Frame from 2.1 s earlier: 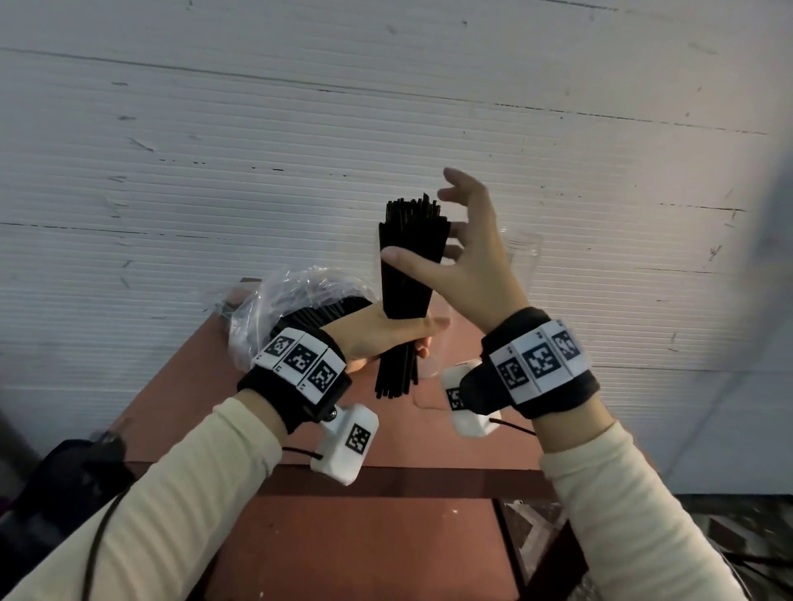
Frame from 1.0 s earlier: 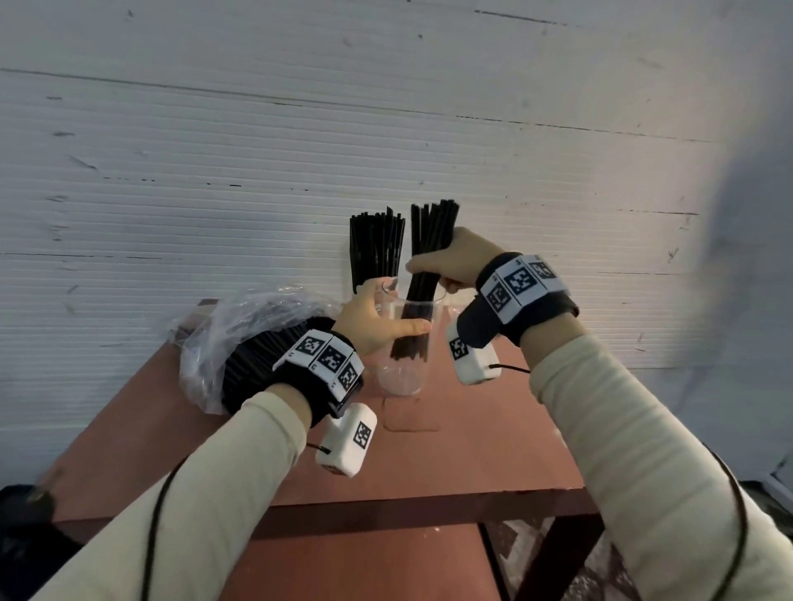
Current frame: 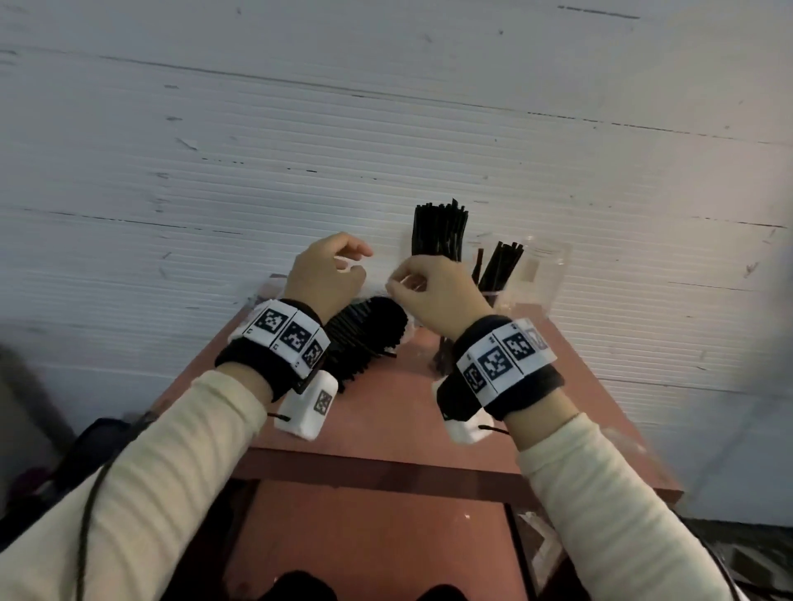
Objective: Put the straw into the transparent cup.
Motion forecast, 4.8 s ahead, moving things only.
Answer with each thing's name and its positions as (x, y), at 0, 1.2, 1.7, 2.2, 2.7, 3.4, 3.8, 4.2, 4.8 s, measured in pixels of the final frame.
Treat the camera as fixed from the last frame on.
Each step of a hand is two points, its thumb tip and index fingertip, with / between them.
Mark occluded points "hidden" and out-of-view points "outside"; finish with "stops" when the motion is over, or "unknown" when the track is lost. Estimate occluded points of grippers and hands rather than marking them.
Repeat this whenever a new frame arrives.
bundle of black straws: hidden (321, 325) (336, 316) (369, 318) (430, 270) (434, 329) (445, 334) (471, 313) (548, 206)
left hand: (359, 271)/(376, 253) (295, 294)/(320, 266) (304, 298)/(322, 267) (371, 340)/(380, 286) (438, 294)/(426, 292) (468, 357)/(466, 341) (483, 361)/(470, 379) (499, 345)/(484, 356) (497, 311)/(439, 232)
right hand: (392, 278)/(394, 284) (323, 324)/(311, 311) (340, 321)/(323, 309) (382, 321)/(366, 311) (453, 240)/(445, 199) (415, 278)/(408, 263) (432, 280)/(430, 271) (445, 286)/(450, 264) (533, 182)/(550, 186)

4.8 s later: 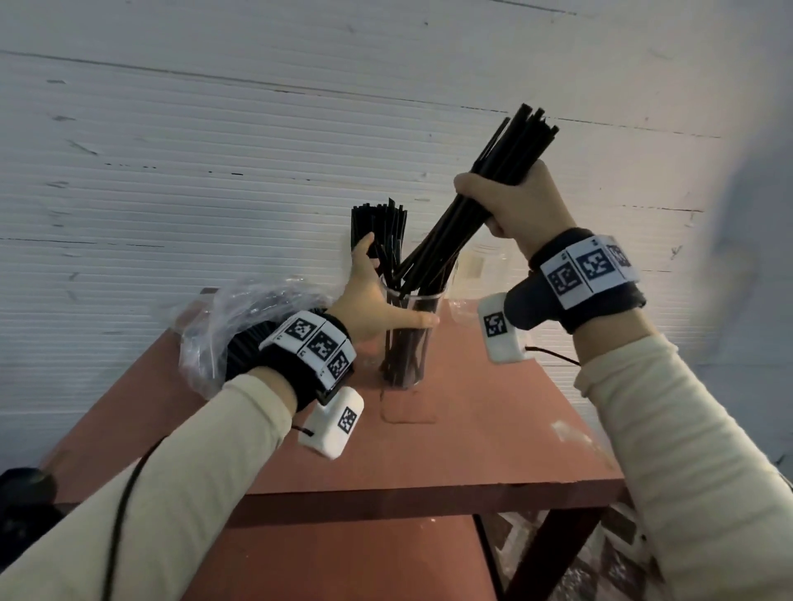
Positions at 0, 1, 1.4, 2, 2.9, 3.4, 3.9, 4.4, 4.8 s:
bundle of black straws: (473, 204) (435, 212) (412, 294) hidden hidden hidden hidden hidden hidden
bundle of black straws: hidden hidden hidden hidden hidden (251, 352) (252, 351) (287, 343) (337, 348)
left hand: (435, 316)/(370, 236) (428, 319)/(401, 272) (422, 318)/(400, 269) (424, 317)/(401, 273) (250, 295)/(264, 274) (223, 319)/(250, 289) (225, 319)/(247, 282) (246, 328)/(256, 276) (331, 370)/(345, 335)
right hand: (456, 179)/(474, 183) (418, 199)/(444, 198) (402, 225)/(421, 215) (403, 220)/(414, 183) (271, 326)/(280, 334) (235, 366)/(242, 341) (263, 355)/(232, 340) (308, 356)/(273, 335) (345, 365)/(305, 344)

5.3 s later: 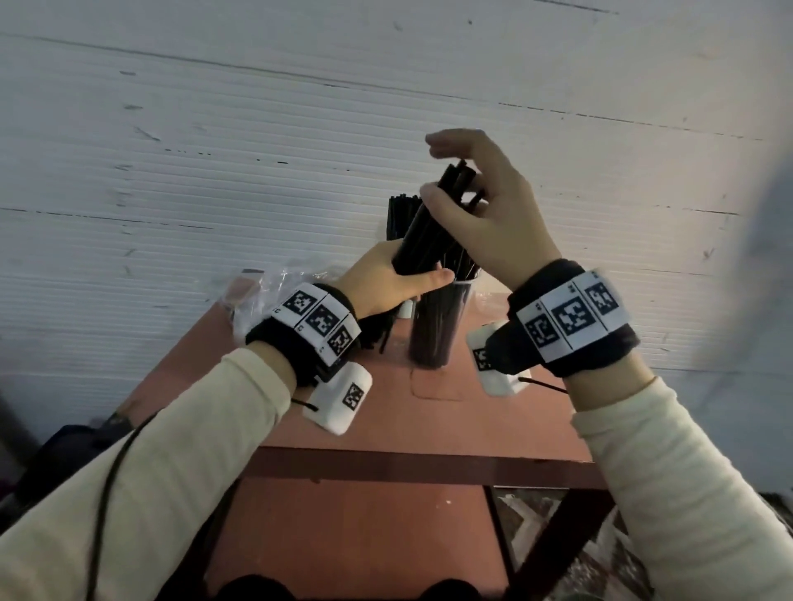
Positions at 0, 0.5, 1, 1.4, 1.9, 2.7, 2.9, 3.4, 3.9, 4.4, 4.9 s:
bundle of black straws: (421, 245) (420, 305) (423, 314) (432, 298) (502, 217) (488, 187) (490, 207) (447, 270) (442, 288) hidden hidden
left hand: (450, 271)/(436, 277) (456, 325)/(450, 310) (464, 334)/(447, 338) (474, 308)/(454, 323) (493, 278)/(437, 222) (465, 297)/(432, 258) (465, 298)/(433, 258) (466, 297)/(432, 256) (467, 296)/(432, 257) (467, 297)/(433, 258) (474, 297)/(442, 253)
right hand: (432, 184)/(429, 143) (395, 250)/(401, 231) (414, 263)/(413, 255) (417, 262)/(443, 225) (475, 208)/(482, 211) (485, 154)/(516, 155) (482, 177)/(514, 178) (440, 210)/(460, 198) (444, 204)/(441, 196) (447, 215)/(437, 205) (428, 232)/(421, 216)

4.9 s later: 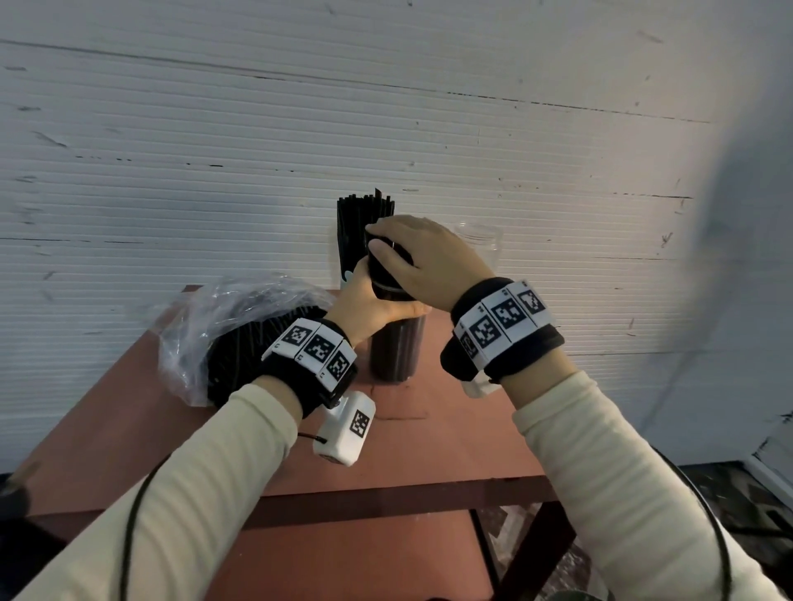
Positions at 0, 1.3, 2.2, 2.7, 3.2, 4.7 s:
bundle of black straws: hidden hidden hidden hidden (242, 344) (302, 329)
left hand: (433, 306)/(398, 258) (207, 317)/(234, 279) (202, 322)/(230, 282) (210, 321)/(236, 276) (205, 320)/(231, 274) (306, 370)/(308, 297)
right hand: (375, 238)/(368, 219) (245, 338)/(240, 338) (245, 360)/(251, 339) (274, 360)/(273, 349) (227, 327)/(239, 342) (309, 349)/(286, 338)

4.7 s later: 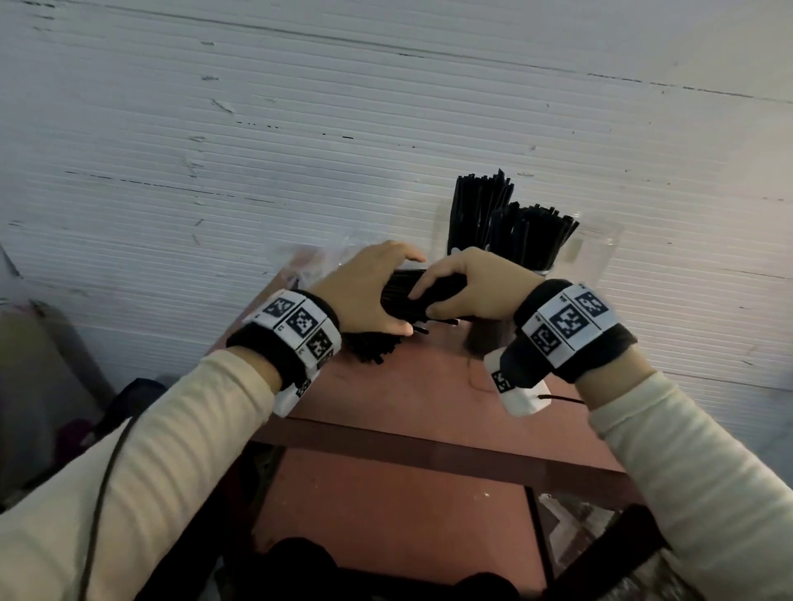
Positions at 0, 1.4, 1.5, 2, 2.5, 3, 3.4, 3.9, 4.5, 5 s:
bundle of black straws: (411, 294) (466, 305) (470, 301) (499, 301) (596, 165) (582, 163) (548, 203) (522, 227) (507, 259) (499, 266)
left hand: (419, 330)/(426, 264) (506, 335)/(496, 333) (512, 310)/(491, 333) (546, 338)/(526, 337) (534, 295)/(465, 208) (523, 289)/(498, 243) (527, 288)/(500, 241) (525, 288)/(501, 236) (528, 286)/(494, 237) (510, 287)/(484, 241)
right hand: (426, 310)/(409, 297) (466, 260)/(465, 242) (465, 248)/(481, 194) (484, 279)/(504, 279) (585, 134)/(598, 132) (574, 135)/(600, 137) (530, 179)/(556, 179) (556, 158)/(614, 90) (529, 204)/(534, 160) (506, 179)/(525, 114)

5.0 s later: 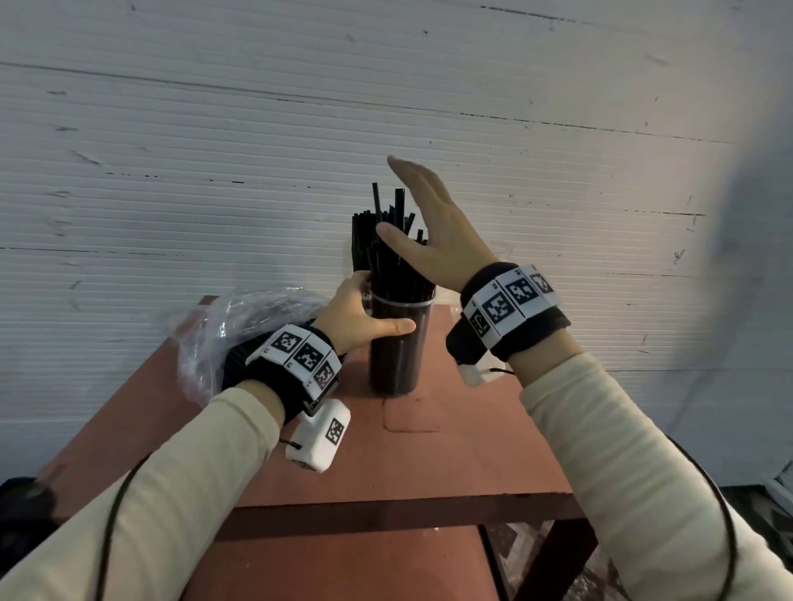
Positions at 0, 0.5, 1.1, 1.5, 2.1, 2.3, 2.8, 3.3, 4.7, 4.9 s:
bundle of black straws: hidden hidden hidden hidden (249, 372) (252, 365) (275, 358) (323, 347) (386, 344) (390, 348)
left hand: (412, 321)/(384, 277) (420, 323)/(382, 278) (299, 295)/(308, 264) (229, 338)/(256, 310) (217, 330)/(241, 298) (220, 332)/(242, 295) (218, 336)/(241, 296) (326, 388)/(334, 325) (423, 369)/(414, 355) (427, 359)/(426, 368)
right hand: (384, 220)/(393, 157) (392, 248)/(390, 216) (312, 258)/(321, 252) (237, 382)/(252, 381) (247, 377)/(236, 358) (257, 376)/(236, 359) (291, 368)/(259, 364) (338, 372)/(304, 361) (371, 263)/(359, 277) (361, 275)/(363, 292)

